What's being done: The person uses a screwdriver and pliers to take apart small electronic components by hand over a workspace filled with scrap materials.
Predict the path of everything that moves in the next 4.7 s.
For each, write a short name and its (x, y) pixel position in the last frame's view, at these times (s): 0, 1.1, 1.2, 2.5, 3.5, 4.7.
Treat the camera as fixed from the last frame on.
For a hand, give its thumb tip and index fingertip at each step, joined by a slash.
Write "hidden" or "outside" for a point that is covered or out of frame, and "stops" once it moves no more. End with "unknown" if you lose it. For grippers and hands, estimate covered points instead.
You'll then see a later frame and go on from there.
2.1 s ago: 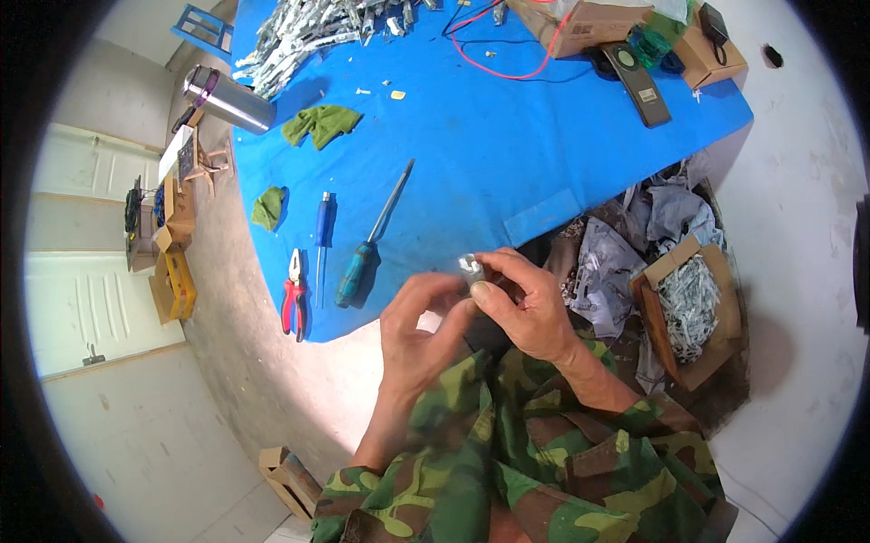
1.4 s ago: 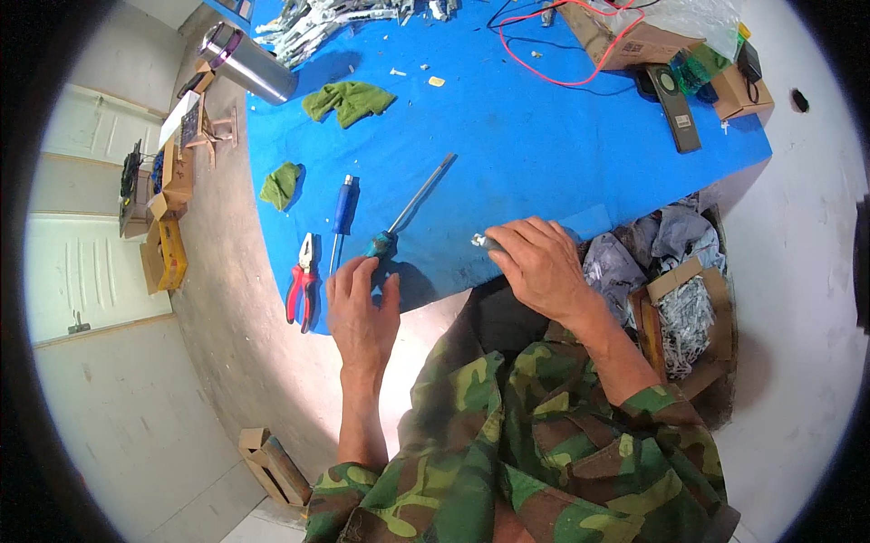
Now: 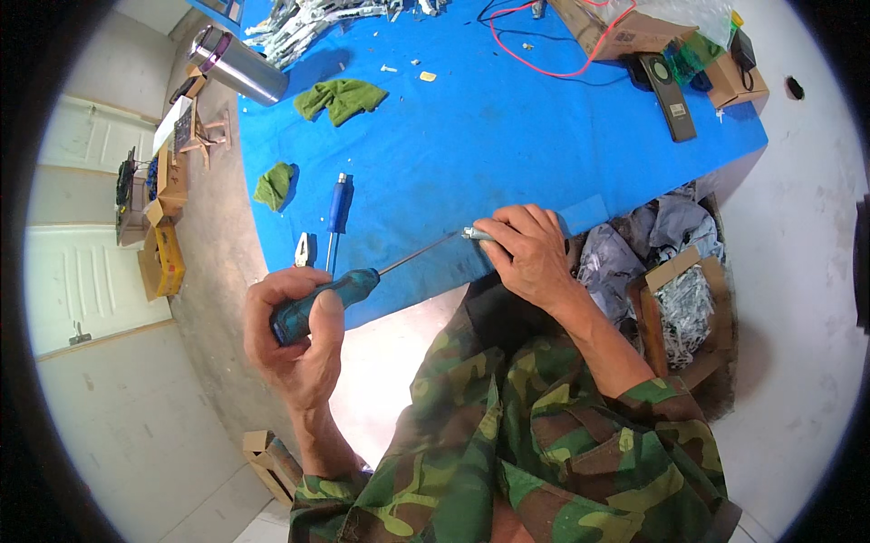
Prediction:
teal-handled screwdriver: (356, 285) (405, 255) (406, 254) (468, 234) (458, 204) (480, 177)
red and black pliers: (303, 254) (303, 254) (303, 254) (303, 254) (287, 281) hidden
left hand: (327, 294)/(304, 288) (374, 244)/(362, 239) (374, 241)/(363, 237) (283, 288)/(282, 268) (289, 305)/(278, 301) unknown
right hand: (487, 244)/(482, 227) (488, 243)/(482, 230) (489, 243)/(482, 230) (415, 236)/(439, 222) (408, 209)/(436, 210) (422, 181)/(444, 186)

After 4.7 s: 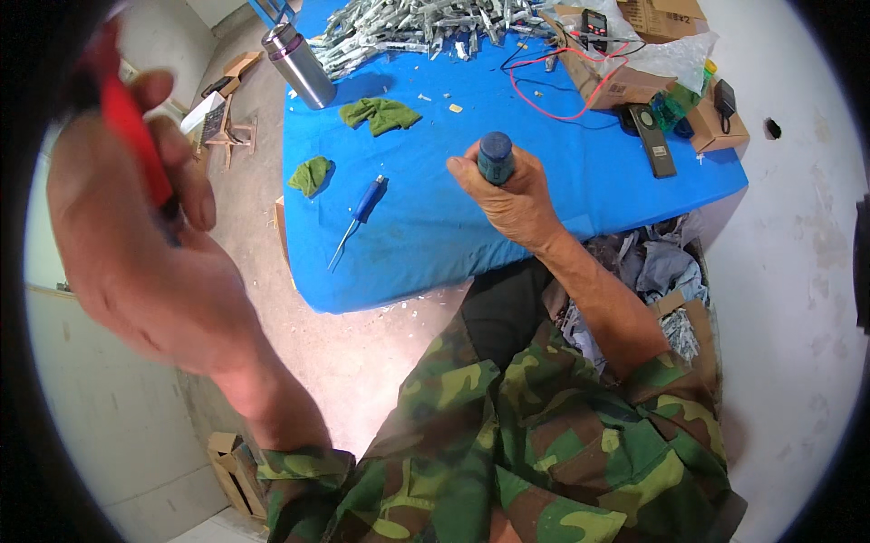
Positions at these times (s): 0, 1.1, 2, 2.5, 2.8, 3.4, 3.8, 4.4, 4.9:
teal-handled screwdriver: (495, 163) (633, 168) (650, 206) (645, 208) (641, 205) (608, 193) (589, 196) (492, 244) (491, 243)
red and black pliers: (125, 115) (371, 242) stops
small silver metal component: hidden (511, 214) (494, 224) (493, 230) (488, 239) (485, 246) (481, 245) (464, 248) (465, 251)
left hand: (148, 134)/(165, 70) (372, 262)/(353, 237) (485, 227)/(479, 217) (477, 229)/(488, 211) (463, 241)/(468, 232) (457, 257)/(457, 243) (466, 253)/(469, 238) (452, 260)/(450, 245) (453, 263)/(452, 250)
right hand: (451, 169)/(466, 176) (613, 140)/(613, 150) (633, 181)/(629, 196) (629, 184)/(624, 196) (625, 179)/(621, 193) (581, 169)/(576, 176) (554, 176)/(557, 182) (481, 253)/(484, 232) (480, 249)/(480, 235)

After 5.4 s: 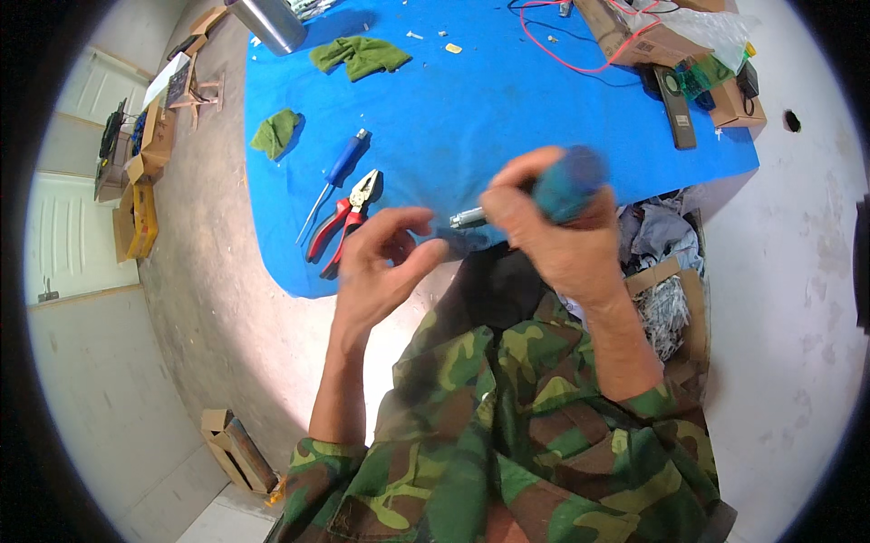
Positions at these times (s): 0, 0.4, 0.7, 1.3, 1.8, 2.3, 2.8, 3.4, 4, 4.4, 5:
teal-handled screwdriver: (561, 191) (558, 170) (534, 175) (517, 183) (514, 196) (501, 221) (537, 192) (535, 203) (542, 198) (522, 203) (528, 181)
small silver metal component: (468, 217) (468, 217) (468, 217) (468, 217) (446, 220) (454, 220) (462, 219) (459, 219) (460, 220) (455, 225) (457, 232)
left hand: (441, 249)/(429, 221) (401, 255)/(395, 247) (390, 263)/(390, 260) (425, 254)/(420, 244) (456, 229)/(454, 208) (454, 231)/(450, 219) (455, 232)/(453, 218) (450, 234)/(451, 218) (441, 236)/(446, 222) (448, 232)/(449, 218) (349, 255)/(329, 235)
right hand: (488, 200)/(494, 192) (473, 177)/(480, 170) (448, 180)/(461, 166) (441, 190)/(443, 169) (442, 199)/(445, 180) (431, 220)/(431, 203) (464, 193)/(467, 174) (461, 198)/(467, 181) (465, 194)/(472, 178) (448, 198)/(452, 183) (449, 180)/(456, 164)

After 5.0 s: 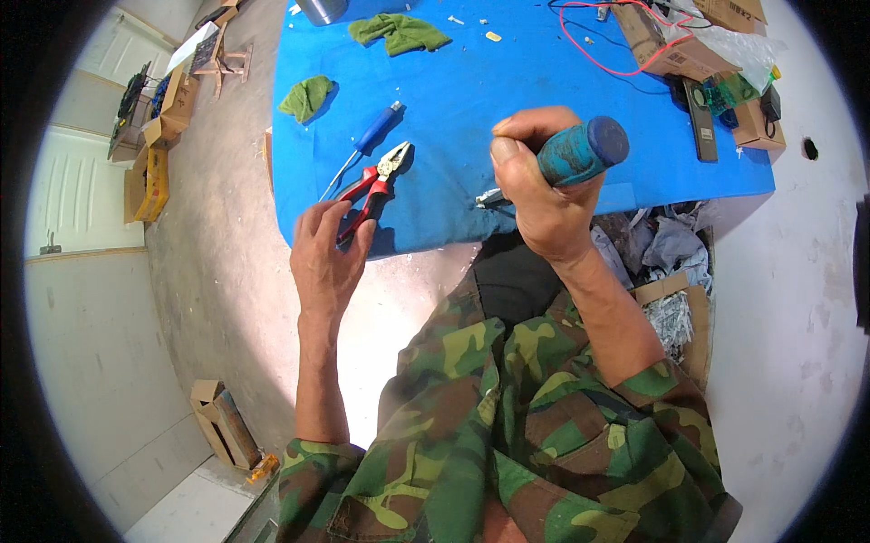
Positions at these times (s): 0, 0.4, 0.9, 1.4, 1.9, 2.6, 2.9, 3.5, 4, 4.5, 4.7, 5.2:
teal-handled screwdriver: (568, 157) (564, 144) (577, 146) (541, 165) (545, 149) (500, 166) (514, 146) (486, 161) (752, 162) (558, 152) (513, 188) (548, 223)
red and black pliers: (372, 186) (372, 186) (372, 186) (372, 186) (367, 192) (516, 181) (563, 110) (481, 213) (311, 205) (377, 203) (382, 195) (383, 197)
small silver metal component: (489, 198) (489, 198) (489, 198) (489, 198) (489, 198) (489, 198) (489, 198) (489, 198) (489, 198) (489, 198) (489, 198) (512, 217)
left hand: (369, 225)/(352, 203) (365, 221)/(337, 186) (367, 222)/(341, 187) (366, 220)/(339, 189) (360, 222)/(335, 196) (432, 234)/(444, 117) (469, 197)/(473, 40) (154, 291)/(114, 180) (325, 234)/(302, 206) (387, 234)/(360, 203) (395, 227)/(361, 190) (479, 254)/(463, 239)
right hand: (491, 148)/(500, 133) (492, 141)/(498, 127) (507, 138)/(512, 125) (471, 161)/(479, 151) (479, 148)/(482, 136) (444, 157)/(453, 149) (454, 143)/(462, 143) (433, 159)/(433, 149) (723, 120)/(713, 108) (539, 165)/(544, 150) (514, 200)/(513, 173) (522, 232)/(534, 208)

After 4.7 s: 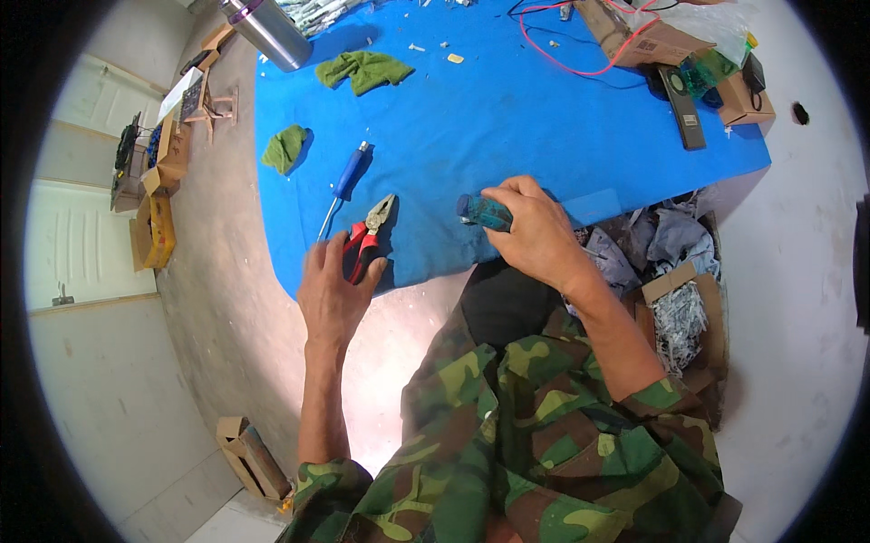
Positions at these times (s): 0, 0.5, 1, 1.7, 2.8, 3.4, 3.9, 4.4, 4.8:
teal-handled screwdriver: (491, 213) (528, 245) (537, 295) (535, 314) (531, 307) (532, 304) (566, 265) (565, 281) (562, 278)
red and black pliers: (364, 238) (363, 242) (363, 242) (363, 242) (363, 242) (363, 242) (363, 236) (337, 238) (366, 270)
small silver metal component: (468, 219) (489, 246) (499, 287) (503, 300) (499, 299) (499, 296) (530, 264) (529, 274) (527, 271)
left hand: (383, 266)/(345, 234) (462, 286)/(446, 272) (491, 292)/(487, 281) (493, 303)/(493, 297) (489, 302)/(492, 294) (477, 302)/(478, 291) (373, 271)/(337, 238) (345, 262)/(333, 256) (382, 311)/(382, 284)
right hand: (493, 226)/(488, 198) (502, 258)/(512, 232) (503, 302)/(511, 282) (506, 319)/(512, 288) (503, 311)/(507, 293) (500, 308)/(505, 286) (529, 276)/(526, 259) (527, 287)/(529, 264) (525, 287)/(528, 265)

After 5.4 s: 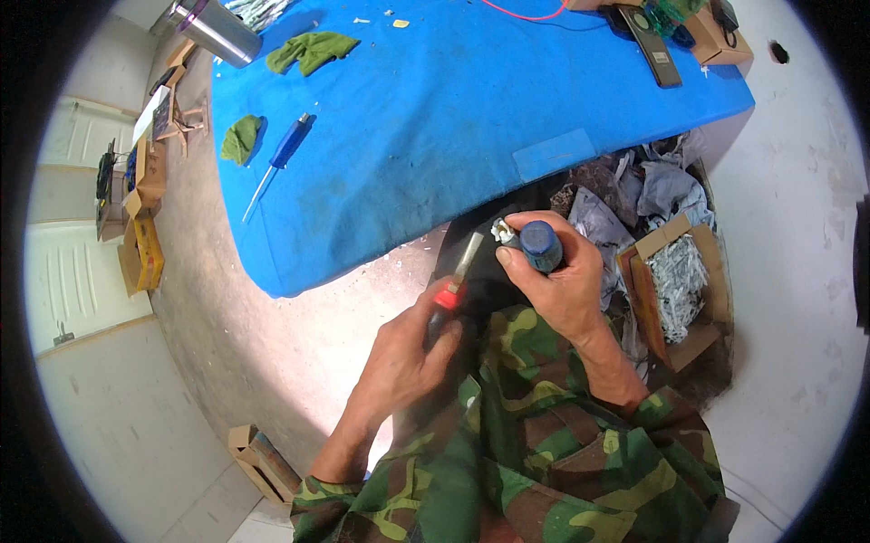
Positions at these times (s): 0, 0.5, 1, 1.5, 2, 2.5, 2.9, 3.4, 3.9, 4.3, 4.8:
teal-handled screwdriver: (541, 248) (550, 259) (541, 263) (529, 285) (547, 256) (559, 227) (555, 222) (552, 211) (545, 214) (544, 208) (536, 224)
red and black pliers: (450, 292) (465, 290) (458, 290) (451, 305) (440, 301) (406, 304) (407, 308) (390, 298) (341, 281) (287, 229) (288, 223)
small silver metal component: (504, 233) (513, 239) (506, 245) (496, 260) (499, 261) (512, 241) (508, 241) (502, 232) (502, 226) (508, 220) (499, 230)
left hand: (453, 326)/(449, 289) (465, 329)/(459, 276) (454, 328)/(447, 279) (450, 338)/(449, 293) (432, 332)/(433, 292) (407, 333)/(401, 296) (405, 335)/(394, 296) (403, 324)/(384, 287) (359, 300)/(332, 268) (306, 244)/(272, 229) (376, 219)/(366, 201)
right hand: (506, 255)/(513, 224) (511, 260)/(523, 226) (506, 268)/(511, 233) (496, 276)/(499, 249) (507, 270)/(498, 257) (523, 245)/(508, 231) (519, 242)/(507, 233) (516, 228)/(509, 223) (511, 233)/(506, 219) (512, 232)/(507, 214) (504, 244)/(498, 221)

